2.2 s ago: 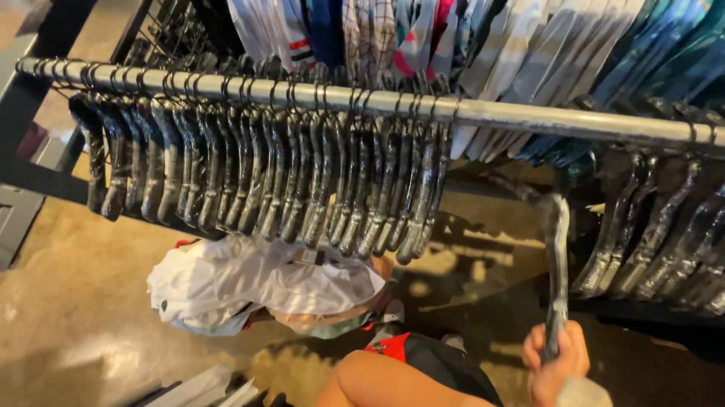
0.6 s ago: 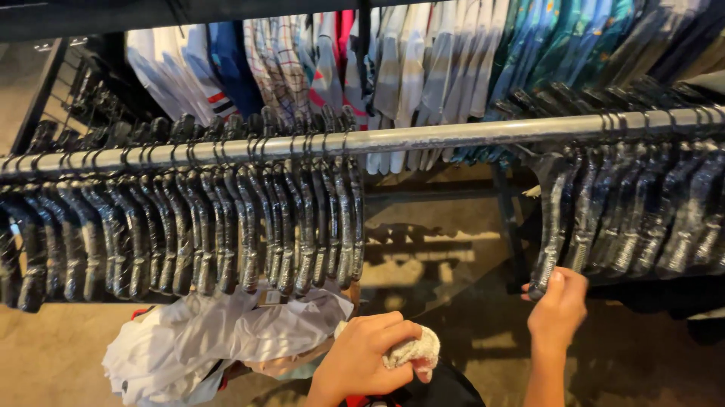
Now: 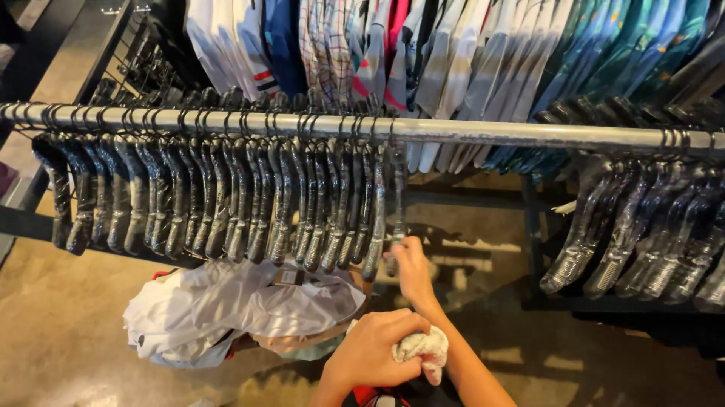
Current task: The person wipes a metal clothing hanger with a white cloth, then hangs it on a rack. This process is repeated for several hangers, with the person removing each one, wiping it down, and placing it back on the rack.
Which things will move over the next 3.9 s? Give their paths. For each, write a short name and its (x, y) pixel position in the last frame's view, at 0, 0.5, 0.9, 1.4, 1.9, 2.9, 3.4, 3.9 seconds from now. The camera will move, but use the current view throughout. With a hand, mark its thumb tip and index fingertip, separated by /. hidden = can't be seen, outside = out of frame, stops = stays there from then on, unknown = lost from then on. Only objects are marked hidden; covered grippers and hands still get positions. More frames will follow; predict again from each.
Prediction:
white cloth: (421, 348) (427, 273) (544, 291) (517, 247) (488, 221) (459, 337) (424, 332) (408, 327)
plastic-wrapped black hanger: (398, 181) (502, 195) (596, 267) (699, 329) (624, 330) (595, 250) (605, 192) (601, 202)
left hand: (421, 363)/(426, 334) (415, 283)/(408, 254) (541, 329)/(552, 288) (481, 202)/(508, 196) (444, 215)/(473, 199) (457, 352)/(458, 328) (418, 344)/(425, 322) (402, 334)/(414, 297)
right hand: (397, 246)/(396, 245) (502, 292)/(486, 306) (549, 379)/(518, 366) outside/(555, 401) (560, 379)/(517, 370) (553, 360)/(543, 350) (591, 289)/(575, 283) (482, 284)/(458, 277)

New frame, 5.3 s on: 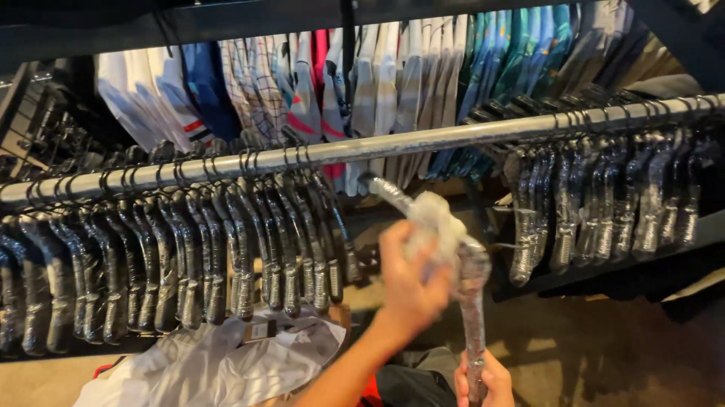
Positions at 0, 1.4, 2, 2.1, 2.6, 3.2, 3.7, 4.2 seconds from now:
white cloth: (434, 232) (345, 227) (406, 263) (449, 330) (410, 329) (401, 337) (395, 336) (380, 348)
plastic-wrapped black hanger: (471, 262) (473, 281) (479, 286) (480, 294) (569, 274) (503, 181) stops
left hand: (442, 268)/(441, 246) (364, 230)/(352, 211) (450, 307)/(453, 299) (453, 303)/(457, 298) (405, 315)/(402, 309) (395, 318)/(394, 313) (391, 315)/(388, 312) (365, 315)/(389, 303)
right hand: (488, 371)/(464, 365) (483, 366)/(459, 386) (476, 367)/(446, 375) (479, 360)/(457, 348) (584, 393)/(560, 370) (533, 255)/(525, 264) (502, 247)/(499, 263) (346, 265)/(355, 247)

